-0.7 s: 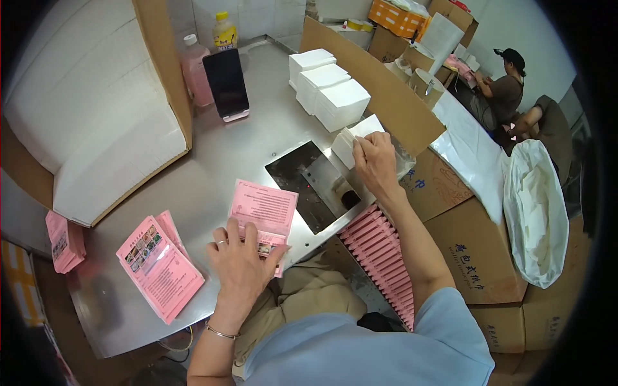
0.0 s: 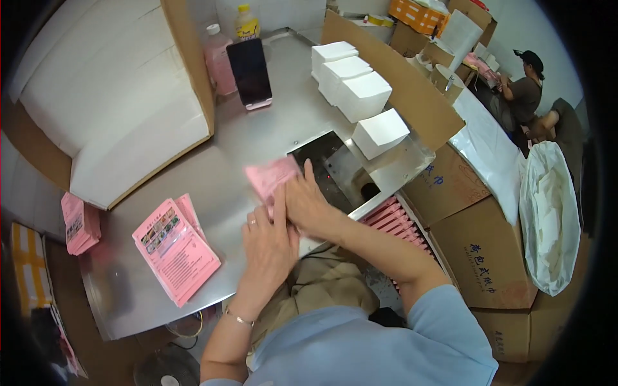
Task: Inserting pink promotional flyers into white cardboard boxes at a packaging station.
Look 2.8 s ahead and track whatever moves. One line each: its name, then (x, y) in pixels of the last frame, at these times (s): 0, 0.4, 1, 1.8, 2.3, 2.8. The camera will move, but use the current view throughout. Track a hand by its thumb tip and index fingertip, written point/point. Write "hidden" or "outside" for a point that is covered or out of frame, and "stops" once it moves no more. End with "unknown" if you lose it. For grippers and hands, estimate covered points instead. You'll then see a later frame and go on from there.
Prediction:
pink printed flyer wrapper: (274, 183) (275, 196) (277, 238) hidden hidden hidden
left hand: (290, 235)/(278, 194) (306, 294)/(270, 227) (236, 256)/(198, 233) (102, 274)/(75, 276) unknown
right hand: (286, 206)/(281, 196) (329, 174)/(333, 173) (380, 129)/(381, 114) (374, 131)/(377, 123) (375, 123)/(375, 116) (379, 127)/(378, 120)

